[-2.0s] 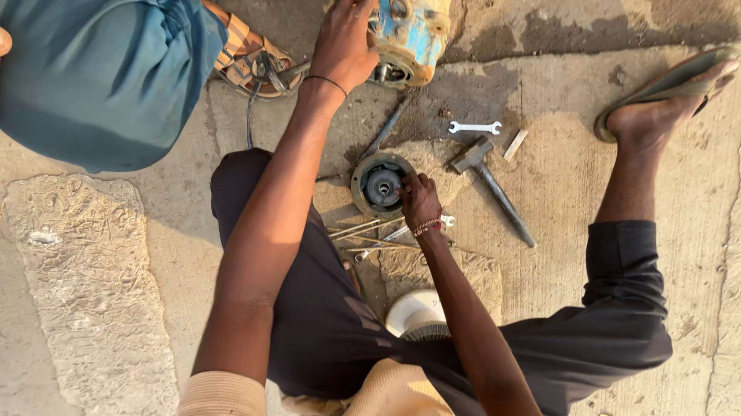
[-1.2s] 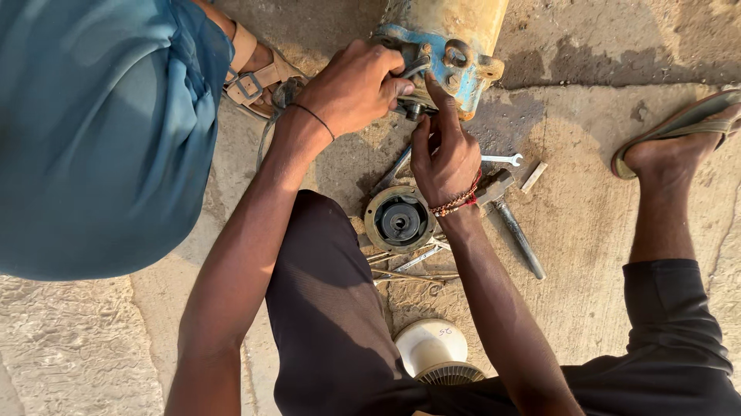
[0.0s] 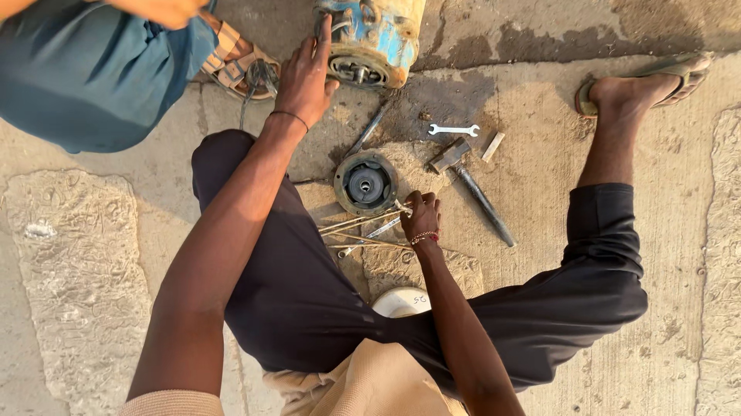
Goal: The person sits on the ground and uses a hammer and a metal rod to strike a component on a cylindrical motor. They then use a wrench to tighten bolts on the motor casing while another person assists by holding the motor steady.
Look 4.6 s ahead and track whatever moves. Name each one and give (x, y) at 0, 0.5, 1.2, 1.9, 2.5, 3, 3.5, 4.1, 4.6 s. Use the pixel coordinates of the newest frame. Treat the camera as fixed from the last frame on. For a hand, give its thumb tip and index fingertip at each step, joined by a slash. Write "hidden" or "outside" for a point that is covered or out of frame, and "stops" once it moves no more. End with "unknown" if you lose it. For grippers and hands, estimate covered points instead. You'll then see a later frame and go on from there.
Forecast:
short sledgehammer with dark handle: (470, 183) (470, 183) (470, 183) (468, 186) (461, 167) (464, 203) (476, 200) (470, 197) (483, 184)
metal chisel rod: (370, 127) (370, 127) (370, 127) (381, 119) (408, 122) (399, 99) (413, 80) (409, 77) (418, 64)
silver combination wrench: (411, 211) (410, 212) (416, 206) (423, 200) stops
left hand: (340, 75)/(332, 7) (343, 79)/(326, 31) (343, 77)/(319, 14) (396, 127)/(389, 106) (412, 131)/(412, 124) (445, 124)/(427, 126) (453, 111)/(448, 102) (453, 110)/(445, 98) (464, 84)/(457, 64)
right hand: (398, 205)/(405, 190) (397, 203)/(406, 193) (406, 201)/(414, 188) (460, 190)/(479, 172) (453, 176)/(458, 189) (442, 208)/(440, 223) (443, 198)/(444, 204) (442, 189)/(445, 194) (455, 174)/(457, 179)

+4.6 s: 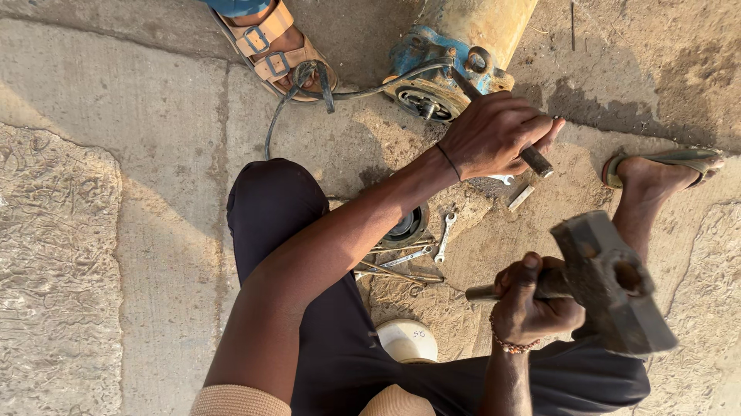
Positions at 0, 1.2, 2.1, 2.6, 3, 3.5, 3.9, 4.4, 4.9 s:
short sledgehammer with dark handle: (570, 285) (530, 272) (627, 306) (604, 292) (636, 326) (630, 317) (637, 312) (575, 270) (566, 264)
metal chisel rod: (500, 121) (494, 129) (523, 126) (518, 119) (515, 122) (517, 120) (518, 119) (520, 126) (513, 123)
left hand: (538, 152)/(544, 135) (528, 156)/(526, 156) (550, 166)/(576, 132) (551, 148)/(571, 122) (546, 158)/(571, 120) (552, 156)/(576, 121) (552, 151)/(568, 124) (567, 150)/(573, 132) (551, 155)/(568, 122)
right hand: (537, 263)/(532, 264) (502, 261)/(494, 272) (582, 271)/(566, 287) (566, 264)/(547, 282) (604, 288)/(571, 306) (600, 279)/(564, 301) (595, 274)/(569, 269) (543, 246)/(532, 262) (534, 247)/(524, 258)

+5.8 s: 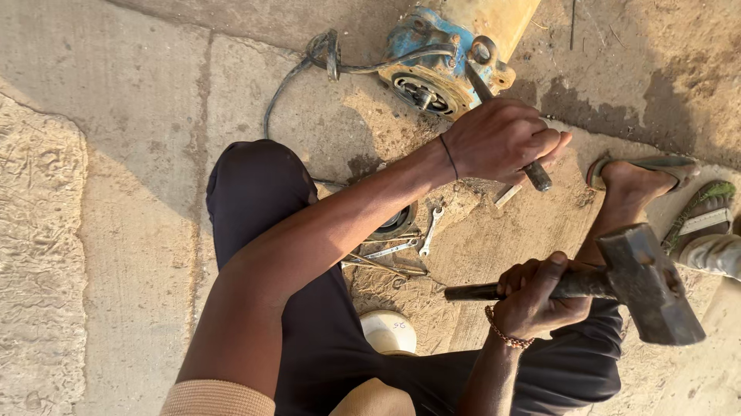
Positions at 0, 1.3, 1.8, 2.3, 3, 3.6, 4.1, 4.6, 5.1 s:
short sledgehammer with dark handle: (593, 284) (531, 282) (542, 281) (593, 215) (551, 258) (580, 275) (545, 291) (531, 284) (473, 217)
metal chisel rod: (507, 125) (507, 127) (506, 116) (519, 118) (526, 90) (508, 93) (486, 101) (492, 100) (476, 89)
left hand: (553, 146)/(541, 146) (558, 158)/(535, 161) (553, 143)/(546, 142) (561, 125)/(557, 116) (568, 112)/(574, 106) (553, 131)/(547, 120) (539, 124)/(515, 127) (531, 137)/(519, 131) (516, 122)/(501, 126)
right hand: (560, 252)/(542, 275) (500, 263)/(492, 276) (512, 261)/(502, 274) (553, 217)/(545, 231) (517, 242)/(509, 260) (536, 248)/(524, 260) (503, 249)/(508, 250) (502, 245)/(500, 255) (471, 230)/(470, 218)

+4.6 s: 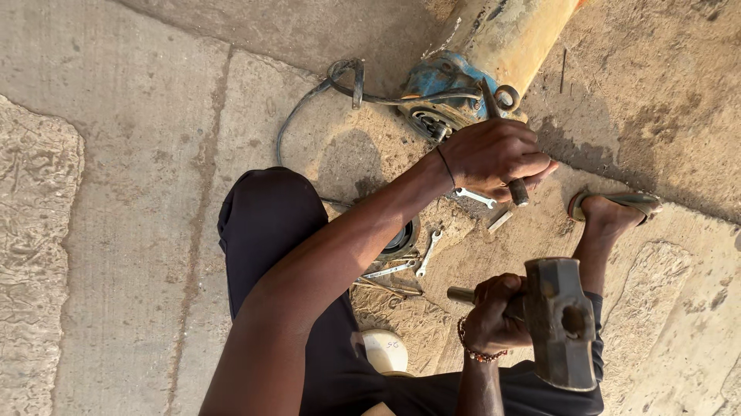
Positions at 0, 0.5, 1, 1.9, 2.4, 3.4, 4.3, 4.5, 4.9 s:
short sledgehammer with dark handle: (537, 315) (475, 245) (498, 321) (513, 295) (518, 246) (479, 279) (508, 298) (520, 298) (589, 360)
metal chisel rod: (502, 141) (493, 130) (506, 151) (518, 149) (514, 143) (490, 151) (514, 151) (515, 147) (510, 146)
left hand: (536, 177)/(525, 171) (524, 164)/(512, 166) (517, 188)/(516, 183) (543, 178)/(532, 167) (533, 155)/(522, 150) (512, 173)/(494, 169) (531, 175)/(521, 168) (535, 176)/(525, 168) (523, 172)/(523, 169)
right hand: (511, 277)/(508, 286) (472, 257)/(470, 245) (475, 301)/(473, 305) (595, 195)/(595, 202) (616, 182)/(618, 187) (441, 261)/(456, 249) (483, 290)/(478, 294) (496, 286)/(491, 289) (569, 321)/(538, 310)

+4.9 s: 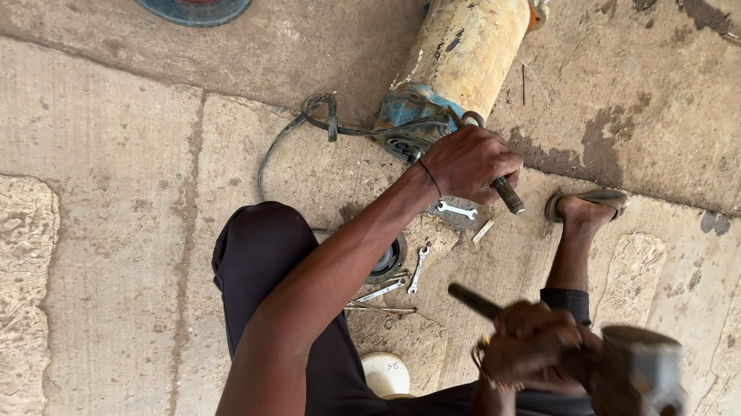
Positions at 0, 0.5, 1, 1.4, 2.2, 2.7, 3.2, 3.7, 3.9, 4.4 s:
short sledgehammer with dark handle: (585, 361) (506, 310) (506, 310) (508, 299) (481, 296) (494, 312) (494, 312) (511, 323) (508, 308) (533, 332)
metal chisel rod: (484, 159) (497, 181) (494, 160) (512, 195) (432, 283) stops
silver combination wrench: (418, 269) (418, 269) (418, 269) (418, 269) (411, 263) (408, 260) (434, 272) (421, 263) stops
knotted black power cable: (322, 114) (322, 114) (322, 114) (322, 114) (322, 114) (322, 114) (333, 108) (349, 114) (352, 116) (358, 117)
left hand: (500, 182)/(499, 178) (513, 206)/(510, 201) (511, 191)/(518, 174) (538, 213)/(532, 207) (458, 226)/(485, 203) (316, 137)/(335, 74) (356, 110)/(340, 103) (357, 119)/(347, 114) (361, 116)/(350, 112) (368, 111)/(353, 111)
right hand: (561, 323)/(530, 316) (487, 295)/(478, 306) (486, 295)/(478, 307) (488, 285)/(489, 291) (484, 275)/(482, 270) (414, 275)/(413, 267) (598, 215)/(598, 218) (504, 241)/(506, 240) (453, 256)/(455, 252) (466, 254)/(476, 249)

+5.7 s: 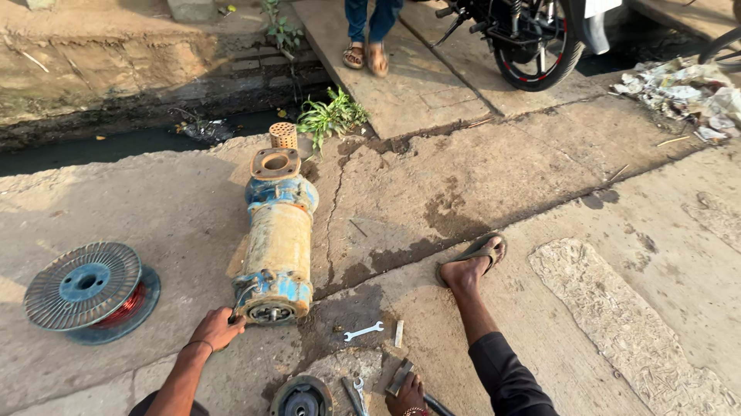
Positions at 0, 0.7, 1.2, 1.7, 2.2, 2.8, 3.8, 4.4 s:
knotted black power cable: (228, 322) (228, 322) (213, 332) (213, 332) (213, 332) (213, 332) (217, 368) (210, 379)
left hand: (249, 318)/(238, 323) (251, 323)/(241, 325) (237, 305)/(229, 297) (209, 283)/(205, 271) outside/(39, 152) outside (235, 349)/(234, 333) (223, 363)/(212, 362)
right hand: (437, 275)/(454, 266) (440, 265)/(459, 256) (438, 264)/(460, 255) (438, 263)/(463, 253) (436, 258)/(464, 249) (436, 263)/(466, 250) (370, 373)/(368, 362) (260, 317)/(250, 313)

